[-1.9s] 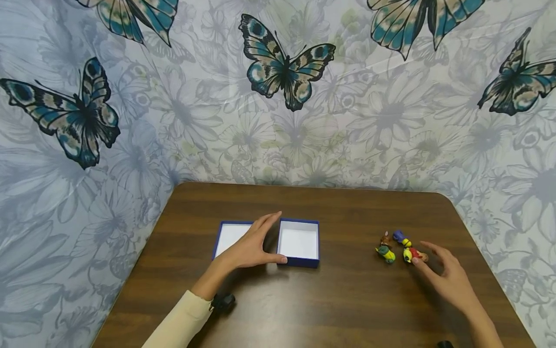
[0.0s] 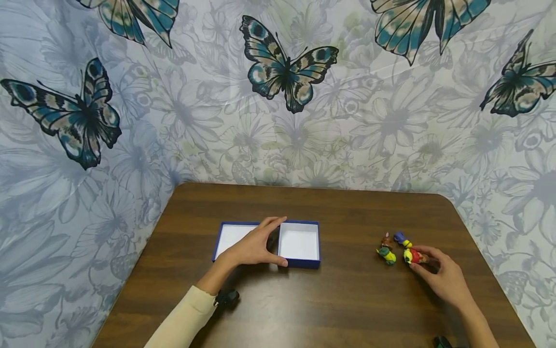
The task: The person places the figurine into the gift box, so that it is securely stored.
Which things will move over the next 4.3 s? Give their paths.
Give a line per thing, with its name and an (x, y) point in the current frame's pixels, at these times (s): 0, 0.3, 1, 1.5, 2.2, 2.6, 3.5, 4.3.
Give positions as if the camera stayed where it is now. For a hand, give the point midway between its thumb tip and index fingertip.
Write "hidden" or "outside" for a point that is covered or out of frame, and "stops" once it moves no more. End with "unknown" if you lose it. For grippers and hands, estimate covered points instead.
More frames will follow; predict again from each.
figurine with red hair and yellow top: (414, 256) (417, 250) (424, 242) (422, 241) (420, 244) (418, 242) (419, 238) (414, 238)
right hand: (403, 256) (406, 251) (416, 242) (416, 241) (419, 236) (407, 242) stops

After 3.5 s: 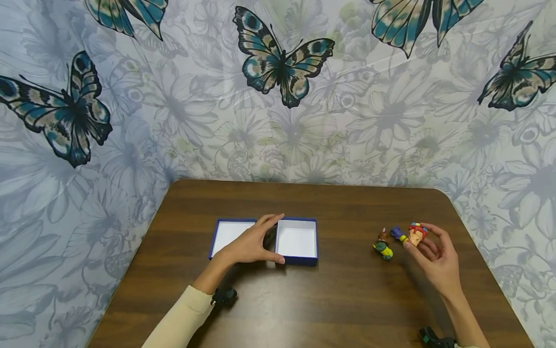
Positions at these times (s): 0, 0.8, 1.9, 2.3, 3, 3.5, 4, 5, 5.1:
figurine with red hair and yellow top: (416, 234) (411, 234) (396, 234) (386, 233) (368, 232) (356, 231) (348, 228) (327, 228) (324, 229)
right hand: (407, 236) (404, 237) (390, 236) (380, 235) (360, 234) (349, 233) (341, 229) (321, 230) (318, 230)

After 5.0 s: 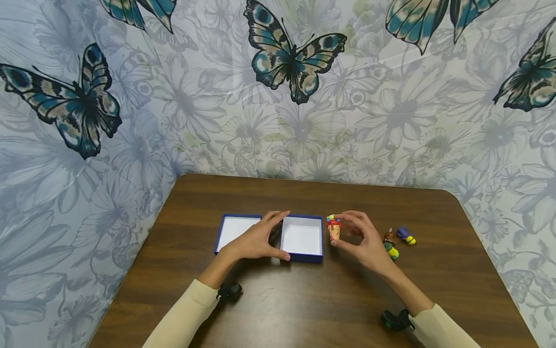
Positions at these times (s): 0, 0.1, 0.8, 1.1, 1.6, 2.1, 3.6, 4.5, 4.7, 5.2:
figurine with red hair and yellow top: (334, 227) (331, 227) (315, 228) (313, 228) (311, 228) (308, 229) (294, 236) (288, 243) stops
right hand: (327, 228) (325, 229) (309, 230) (306, 228) (303, 228) (300, 229) (287, 236) (285, 241) (285, 241) (294, 231)

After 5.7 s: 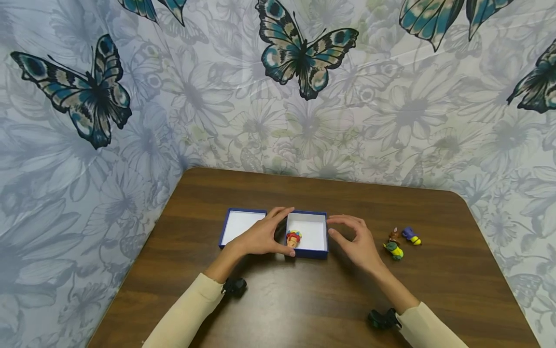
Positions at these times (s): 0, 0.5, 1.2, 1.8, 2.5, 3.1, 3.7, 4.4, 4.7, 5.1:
yellow minion figurine with gray-green base: (394, 250) (394, 250) (394, 250) (395, 248) (396, 248) (400, 247) (404, 240) stops
right hand: (321, 226) (360, 230) (386, 244) (388, 247) (387, 250) (391, 247) (395, 239) stops

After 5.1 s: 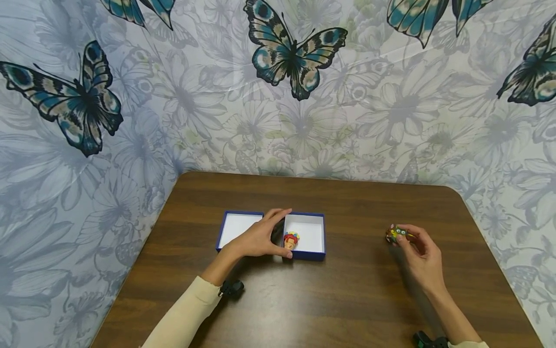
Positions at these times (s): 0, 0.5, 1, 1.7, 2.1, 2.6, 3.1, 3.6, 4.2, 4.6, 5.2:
yellow minion figurine with gray-green base: (398, 234) (394, 234) (395, 231) (392, 227) (386, 226) (375, 225) (360, 227) (347, 231) (334, 233) (331, 232) (321, 229)
right hand: (391, 232) (384, 233) (386, 230) (384, 225) (378, 226) (368, 225) (353, 226) (339, 229) (327, 233) (322, 231) (311, 229)

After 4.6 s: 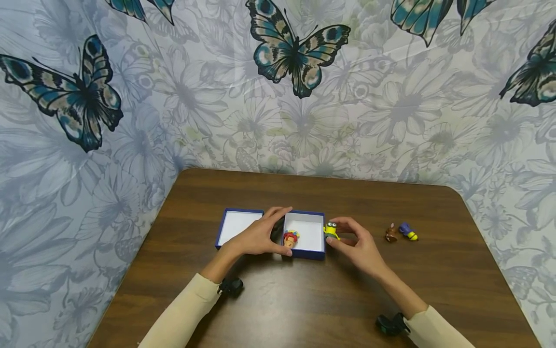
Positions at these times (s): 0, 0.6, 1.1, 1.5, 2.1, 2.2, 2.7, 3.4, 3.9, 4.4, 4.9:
yellow minion figurine with gray-green base: (331, 231) (321, 228) (315, 229) (310, 230) (307, 236) (306, 237) (304, 239) (301, 243) stops
right hand: (322, 230) (312, 227) (306, 228) (301, 229) (297, 236) (297, 236) (297, 240) (296, 242) (294, 241) (296, 237) (321, 228)

